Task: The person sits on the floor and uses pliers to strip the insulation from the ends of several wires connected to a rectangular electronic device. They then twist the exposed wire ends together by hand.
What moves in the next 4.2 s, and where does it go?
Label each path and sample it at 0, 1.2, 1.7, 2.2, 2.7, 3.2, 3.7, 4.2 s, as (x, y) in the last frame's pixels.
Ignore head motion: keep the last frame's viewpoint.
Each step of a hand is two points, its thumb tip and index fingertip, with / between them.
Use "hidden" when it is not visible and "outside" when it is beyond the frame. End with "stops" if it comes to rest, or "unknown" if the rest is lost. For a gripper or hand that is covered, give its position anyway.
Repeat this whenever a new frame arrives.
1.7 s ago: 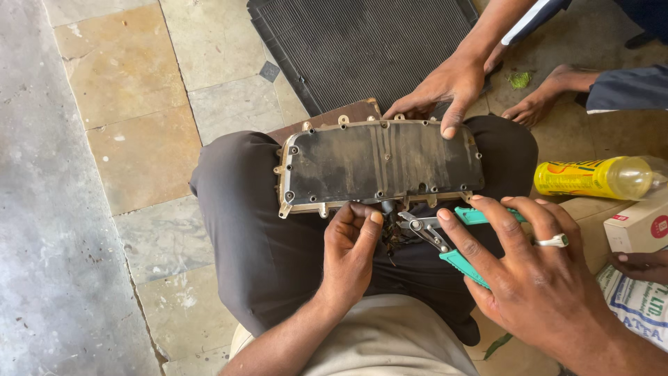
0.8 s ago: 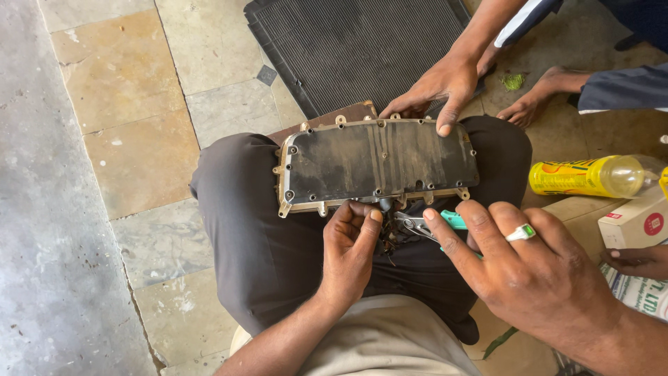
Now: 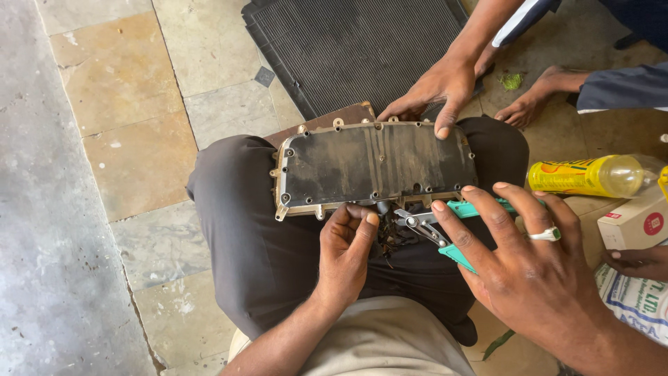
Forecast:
teal-handled wire stripper: (432, 227) (425, 219) (423, 218) (450, 213) (425, 202) (419, 210) (419, 201) (414, 205)
left hand: (372, 218)/(375, 219) (371, 216)/(371, 222) (371, 216)/(371, 222) (373, 217)/(373, 217) (406, 227)/(374, 209) (391, 219)/(381, 208) (379, 219)/(373, 201) (389, 225)/(379, 216)
right hand: (464, 253)/(442, 208) (459, 220)/(431, 194) (467, 218)/(430, 195) (423, 223)/(446, 192) (401, 219)/(413, 193) (396, 227)/(407, 194) (397, 213)/(407, 189) (391, 217)/(401, 197)

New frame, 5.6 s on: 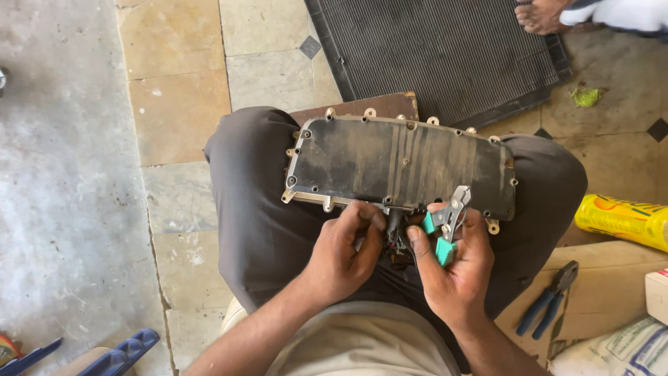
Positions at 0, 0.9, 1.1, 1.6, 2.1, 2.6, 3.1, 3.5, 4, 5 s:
teal-handled wire stripper: (448, 223) (442, 224) (437, 218) (436, 219) (451, 207) (455, 221) (447, 227) (450, 219) (447, 233) hidden
dusty black electronic device with wires: (401, 167) (396, 159) (396, 161) (395, 158) (395, 158) (398, 156) (399, 155) (398, 155) (399, 154) (405, 152)
left hand: (378, 225)/(378, 221) (385, 225)/(390, 206) (385, 228)/(380, 216) (388, 227)/(377, 217) (382, 218)/(381, 215) (382, 220)/(382, 215) (381, 219)/(380, 213) (379, 217)/(378, 211) (376, 217)/(377, 210) (381, 211)/(381, 205)
right hand: (413, 228)/(431, 208) (397, 243)/(431, 205) (400, 239)/(424, 200) (405, 224)/(426, 199) (412, 219)/(430, 199) (416, 234)/(435, 204) (411, 228)/(437, 204) (411, 221)/(438, 198) (413, 231)/(438, 203) (447, 248)/(459, 244)

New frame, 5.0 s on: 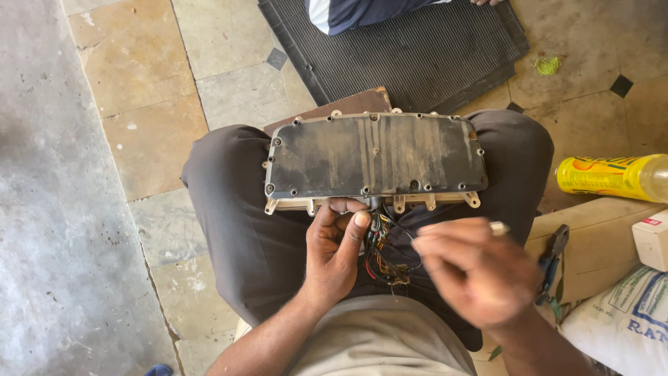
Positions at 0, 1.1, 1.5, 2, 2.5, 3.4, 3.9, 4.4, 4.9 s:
dusty black electronic device with wires: (376, 158) (366, 166) (363, 172) (366, 168) (371, 163) stops
left hand: (363, 217)/(363, 212) (368, 230)/(361, 222) (365, 231)/(358, 224) (363, 227)/(359, 217) (372, 241)/(372, 224) (356, 226)/(360, 216) (369, 235)/(365, 222) (368, 232)/(364, 219) (368, 230)/(363, 217)
right hand: (429, 244)/(438, 239) (385, 227)/(391, 218) (368, 226)/(384, 219) (384, 243)/(380, 221) (386, 237)/(385, 210) (379, 228)/(375, 213) (377, 230)/(382, 217) (377, 226)/(382, 217) (379, 226)/(373, 207)

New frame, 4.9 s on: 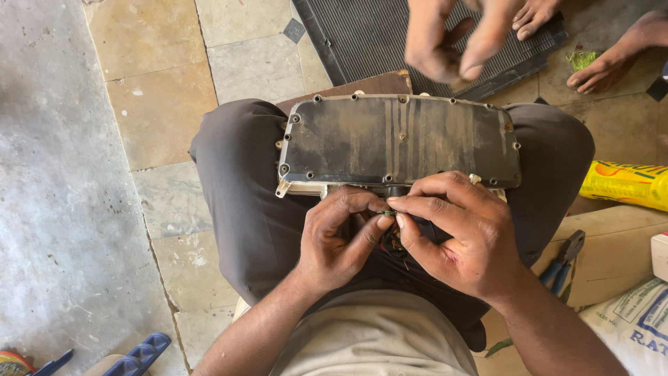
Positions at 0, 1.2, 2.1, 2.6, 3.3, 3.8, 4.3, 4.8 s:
left hand: (388, 219)/(383, 205) (393, 217)/(384, 206) (383, 218)/(380, 211) (380, 213)/(380, 206) (384, 227)/(398, 195) (386, 208)/(390, 194) (385, 220)/(385, 198) (395, 222)/(395, 202)
right hand: (402, 216)/(399, 196) (413, 198)/(420, 191) (409, 224)/(422, 187) (419, 215)/(420, 195) (400, 236)/(412, 198) (390, 235)/(407, 203) (400, 240)/(411, 204) (410, 220)/(415, 193)

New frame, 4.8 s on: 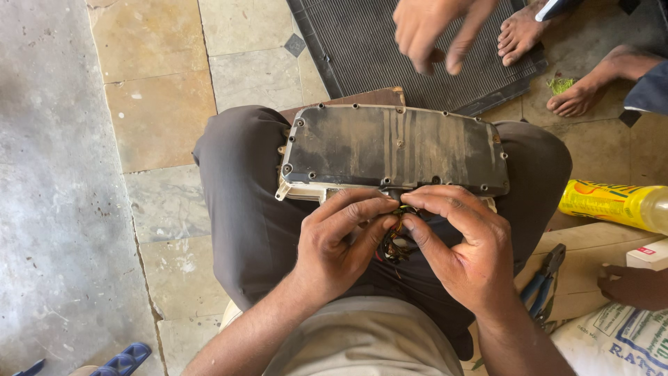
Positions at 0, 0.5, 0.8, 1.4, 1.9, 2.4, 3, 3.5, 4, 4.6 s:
dusty black electronic device with wires: (395, 151) (395, 150) (393, 150) (393, 151) (393, 153) (397, 151) (397, 151) (399, 147) (399, 151) (415, 163)
left hand: (392, 222)/(393, 202) (381, 219)/(383, 209) (376, 222)/(379, 210) (380, 226)/(382, 206) (379, 224)/(379, 216) (375, 230)/(373, 224) (391, 226)/(389, 210) (383, 206)/(391, 202) (404, 232)/(394, 197) (404, 218)/(398, 201)
right hand: (406, 220)/(412, 194) (406, 216)/(414, 208) (410, 209)/(415, 203) (400, 223)/(401, 200) (408, 217)/(415, 205) (402, 227)/(415, 219) (401, 229)/(414, 215) (413, 205)/(418, 181) (424, 203)/(429, 194) (593, 259)/(587, 262)

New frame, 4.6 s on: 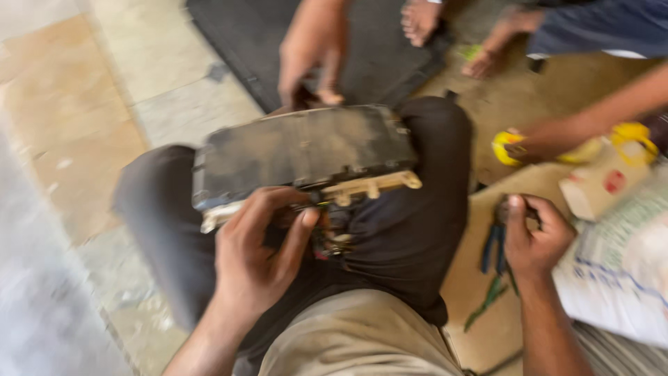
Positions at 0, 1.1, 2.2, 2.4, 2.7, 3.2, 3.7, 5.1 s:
teal-handled wire stripper: (491, 298) (495, 294) (385, 246) (365, 233) (359, 226) (360, 223) (361, 227) (369, 228)
dusty black electronic device with wires: (306, 160) (299, 153) (293, 157) stops
left hand: (311, 213)/(302, 199) (313, 225)/(302, 197) (323, 225)/(303, 203) (327, 228)/(305, 204) (325, 224)/(306, 201) (325, 223)/(307, 196) (326, 224)/(310, 197) (337, 230)/(321, 191)
right hand: (516, 195)/(515, 199) (509, 273)/(520, 273) (369, 257)/(365, 208) (351, 251)/(345, 198) (346, 244)/(338, 191) (348, 237)/(338, 193) (355, 246)/(338, 195) (364, 245)/(350, 201)

